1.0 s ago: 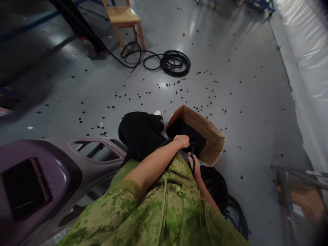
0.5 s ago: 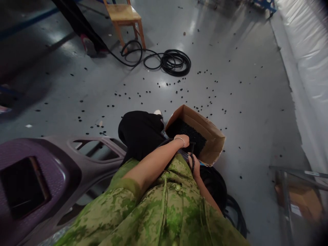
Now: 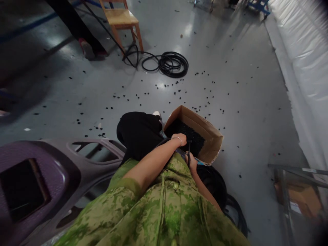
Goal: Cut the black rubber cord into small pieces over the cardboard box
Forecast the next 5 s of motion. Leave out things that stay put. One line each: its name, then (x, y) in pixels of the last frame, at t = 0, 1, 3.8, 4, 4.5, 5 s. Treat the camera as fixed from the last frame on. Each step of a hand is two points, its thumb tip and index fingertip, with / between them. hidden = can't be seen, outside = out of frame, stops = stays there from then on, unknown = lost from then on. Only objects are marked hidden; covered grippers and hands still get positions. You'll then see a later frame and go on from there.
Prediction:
left hand: (185, 142)/(183, 141) (187, 145)/(185, 144) (192, 151)/(186, 149) unknown

